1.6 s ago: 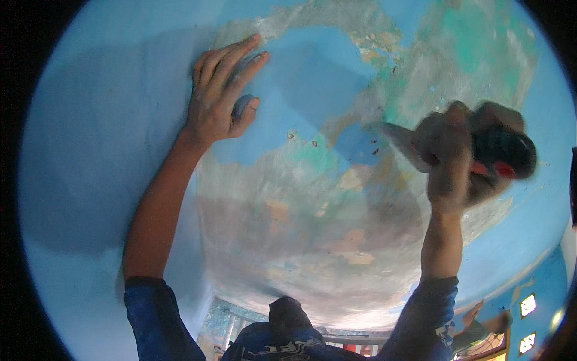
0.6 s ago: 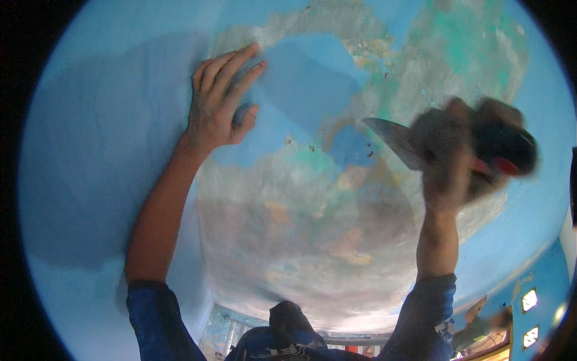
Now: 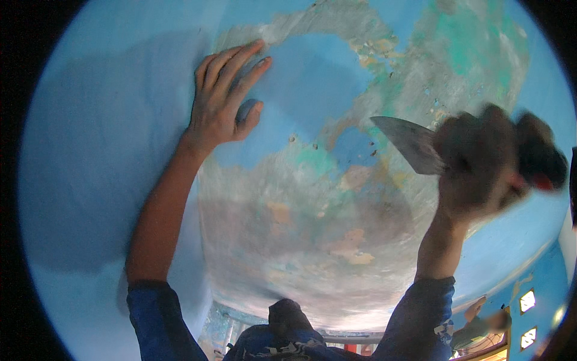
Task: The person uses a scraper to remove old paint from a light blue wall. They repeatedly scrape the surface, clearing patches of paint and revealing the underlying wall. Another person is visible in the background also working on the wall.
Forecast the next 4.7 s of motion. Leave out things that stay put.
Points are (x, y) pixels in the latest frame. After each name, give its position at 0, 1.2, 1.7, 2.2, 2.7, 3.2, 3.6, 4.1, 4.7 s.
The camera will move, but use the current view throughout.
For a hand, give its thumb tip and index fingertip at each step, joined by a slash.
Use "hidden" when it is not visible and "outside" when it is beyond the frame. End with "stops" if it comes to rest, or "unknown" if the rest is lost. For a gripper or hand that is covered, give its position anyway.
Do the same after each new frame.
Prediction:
metal scraper with black and red handle: (469, 152) (452, 138) (433, 134) (419, 126) (403, 131) (427, 147) (407, 134) (385, 151) (400, 161)
left hand: (261, 97)/(265, 60) (256, 96)/(266, 61) (261, 99)/(265, 63) (257, 100)/(268, 67) (257, 102)/(265, 67) (259, 104)/(267, 71) (258, 103)/(266, 70) (257, 112)/(266, 79) (259, 116)/(265, 83)
right hand: (467, 111)/(470, 110) (431, 120)/(460, 102) (443, 111)/(465, 94) (416, 102)/(434, 96) (400, 103)/(415, 92) (391, 111)/(402, 101) (397, 114)/(411, 100) (380, 132)/(396, 138) (376, 134)/(393, 136)

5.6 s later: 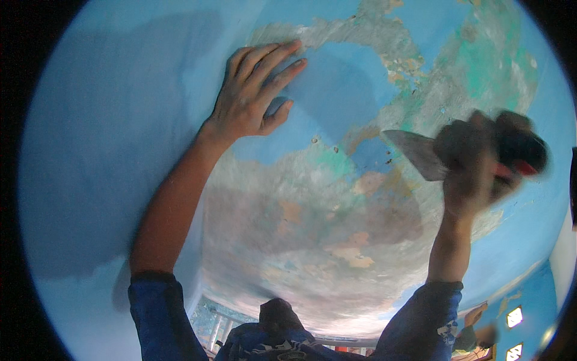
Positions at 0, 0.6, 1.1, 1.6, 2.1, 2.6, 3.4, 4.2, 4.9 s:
metal scraper with black and red handle: (464, 153) (446, 145) (454, 154) (462, 159) (460, 157) (444, 144) (455, 152) (439, 142) (433, 140)
left hand: (289, 97)/(302, 63) (288, 97)/(303, 64) (288, 95)/(304, 62) (286, 95)/(303, 63) (287, 95)/(305, 63) (289, 93)/(304, 59) (292, 89)/(304, 53) (289, 85)/(306, 52) (287, 87)/(304, 54)
right hand: (425, 125)/(444, 113) (431, 115)/(448, 106) (430, 128)/(448, 115) (433, 140)/(459, 131) (432, 128)/(453, 122) (423, 115)/(437, 105) (428, 125)/(442, 122) (412, 125)/(423, 114) (417, 112)/(432, 115)

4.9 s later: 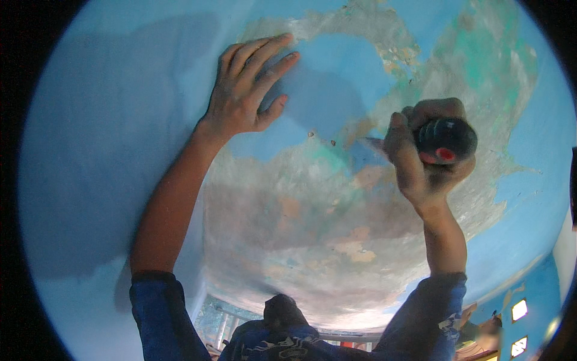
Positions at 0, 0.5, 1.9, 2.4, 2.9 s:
metal scraper with black and red handle: (424, 144) (422, 138) (311, 291) (351, 213) (327, 202)
left hand: (281, 92)/(296, 58) (281, 91)/(297, 58) (284, 88)/(293, 56) (288, 90)/(299, 58) (282, 85)/(293, 45)
right hand: (407, 116)/(421, 119) (408, 120)/(427, 110) (318, 282)/(320, 282) (359, 248)/(366, 244) (338, 241)/(344, 231)

